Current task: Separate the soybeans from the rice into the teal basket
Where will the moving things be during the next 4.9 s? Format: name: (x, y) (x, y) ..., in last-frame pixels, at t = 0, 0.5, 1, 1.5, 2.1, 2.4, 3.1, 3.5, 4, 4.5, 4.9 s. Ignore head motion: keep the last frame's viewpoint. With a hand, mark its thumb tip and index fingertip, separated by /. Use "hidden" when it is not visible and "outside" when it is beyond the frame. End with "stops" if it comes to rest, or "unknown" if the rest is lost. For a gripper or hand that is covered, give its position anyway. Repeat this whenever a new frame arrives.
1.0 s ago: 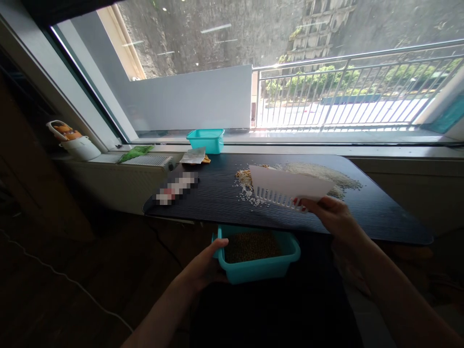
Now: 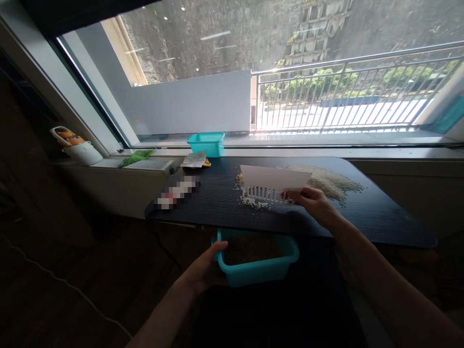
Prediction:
white slotted plastic scraper: (273, 184) (277, 188) (267, 181) (265, 182) (265, 199) (262, 211) (275, 198) (316, 187) (334, 176) (303, 183) (292, 181)
right hand: (288, 192)/(284, 191) (292, 198)/(288, 199) (281, 190)/(279, 190) (279, 191)/(276, 190) (280, 212)/(277, 211) (273, 224)/(267, 219) (282, 215)/(277, 217) (319, 204)/(316, 207) (332, 194)/(326, 194) (308, 195)/(304, 193) (300, 195)/(296, 192)

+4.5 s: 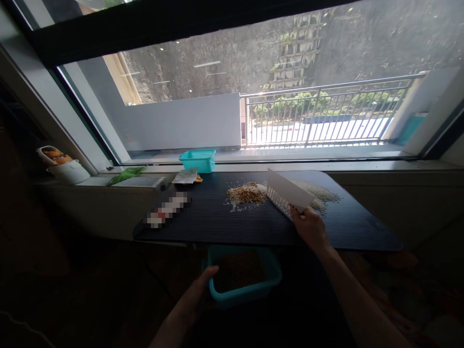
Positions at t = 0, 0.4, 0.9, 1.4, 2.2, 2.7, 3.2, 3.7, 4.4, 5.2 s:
teal plastic basket with soybeans: (243, 275) (242, 274) (243, 273) (251, 271) (257, 271) (273, 274) (271, 271) (259, 265) (253, 267) (248, 264)
white slotted plastic scraper: (287, 195) (276, 194) (274, 195) (277, 195) (288, 192) (297, 190) (296, 191) (274, 203) (276, 192) (271, 195)
left hand: (216, 264)/(222, 267) (216, 264)/(221, 266) (216, 262)/(223, 265) (223, 255)/(230, 259) (229, 254)/(236, 259) (243, 259)/(250, 261) (241, 255)/(249, 259) (230, 249)/(239, 253) (224, 252)/(233, 254) (220, 252)/(228, 252)
right hand: (291, 207)/(289, 205) (285, 207)/(281, 204) (282, 210)/(279, 208) (282, 210)/(279, 206) (290, 207)/(289, 209) (293, 203)/(293, 207) (292, 203)/(292, 204) (289, 208)/(285, 212) (283, 201)/(280, 204) (280, 201)/(277, 206)

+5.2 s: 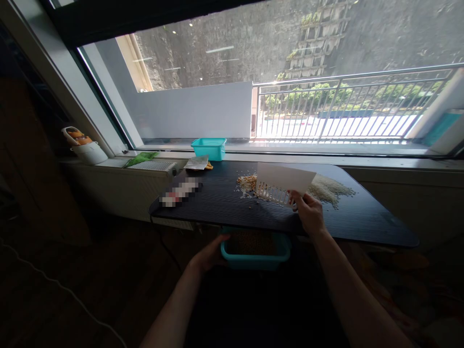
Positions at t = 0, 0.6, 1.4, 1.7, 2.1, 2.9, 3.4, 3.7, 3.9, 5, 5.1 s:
white slotted plastic scraper: (283, 185) (276, 195) (272, 180) (268, 180) (253, 187) (278, 180) (274, 180) (272, 178) (266, 177) (287, 207) (294, 205)
right hand: (292, 191)/(288, 196) (293, 196)/(293, 203) (281, 182)/(277, 188) (281, 183)/(276, 187) (269, 190)/(266, 197) (287, 185)/(285, 190) (284, 185)/(282, 190) (284, 183)/(282, 189) (278, 182)/(277, 187) (301, 217)/(298, 220) (305, 216)/(302, 218)

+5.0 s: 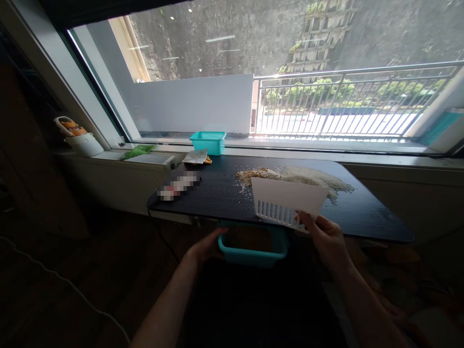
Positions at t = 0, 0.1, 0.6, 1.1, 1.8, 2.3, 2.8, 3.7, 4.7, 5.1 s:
teal plastic basket with soybeans: (253, 244) (252, 244) (253, 244) (252, 244) (266, 249) (258, 245) stops
white slotted plastic scraper: (287, 202) (294, 200) (295, 182) (296, 183) (307, 218) (304, 185) (284, 182) stops
left hand: (227, 229)/(233, 231) (227, 229)/(233, 230) (227, 229)/(234, 231) (227, 229)/(233, 232) (239, 229)/(246, 233) (232, 229)/(238, 232) stops
right hand: (300, 212)/(297, 215) (305, 211)/(301, 213) (305, 190)/(302, 195) (304, 190)/(300, 195) (313, 236)/(311, 234) (308, 202)/(305, 203) (292, 192)/(290, 196) stops

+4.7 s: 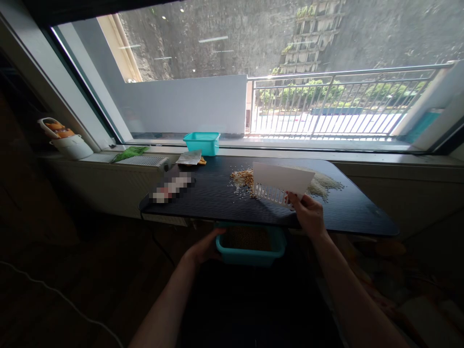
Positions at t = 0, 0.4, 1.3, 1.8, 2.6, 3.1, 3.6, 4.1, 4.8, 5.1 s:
teal plastic basket with soybeans: (250, 244) (250, 244) (250, 244) (250, 244) (249, 243) (246, 243) (248, 242) (228, 241) (223, 242) (241, 243)
white slotted plastic scraper: (280, 184) (279, 182) (282, 178) (275, 180) (274, 182) (270, 183) (274, 183) (229, 178) (247, 198) (271, 180)
left hand: (225, 229)/(231, 231) (225, 228)/(231, 231) (225, 228)/(231, 231) (224, 229)/(231, 231) (224, 228)/(230, 231) (221, 227)/(229, 232) (221, 227)/(228, 231) (202, 229)/(210, 237) (196, 229)/(206, 237) (212, 227)/(221, 234)
right hand: (288, 192)/(286, 196) (286, 192)/(285, 197) (289, 187)/(286, 190) (284, 189)/(283, 193) (285, 189)/(283, 191) (281, 191)/(280, 194) (283, 191)/(282, 193) (239, 185)/(239, 188) (261, 202)/(261, 207) (279, 189)/(277, 192)

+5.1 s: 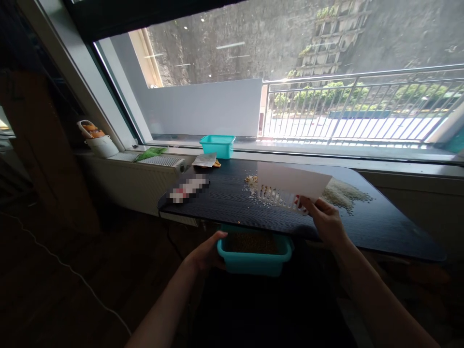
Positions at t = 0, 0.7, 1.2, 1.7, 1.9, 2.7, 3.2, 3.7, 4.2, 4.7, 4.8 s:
white slotted plastic scraper: (291, 188) (304, 179) (295, 185) (287, 183) (287, 184) (271, 193) (260, 202) (308, 184) (301, 185) (290, 180) (289, 180)
left hand: (226, 231)/(234, 238) (235, 232)/(240, 237) (234, 233)/(239, 237) (233, 233)/(239, 237) (233, 233)/(239, 236) (230, 232)/(237, 238) (222, 230)/(229, 237) (234, 232)/(240, 236) stops
right hand: (299, 198)/(297, 201) (309, 190)/(305, 192) (302, 193)/(301, 199) (296, 192)/(294, 198) (298, 192)/(296, 198) (286, 202)/(284, 206) (276, 208)/(274, 214) (316, 191)/(312, 195) (309, 192)/(305, 195) (299, 185)/(297, 192) (299, 184)/(297, 191)

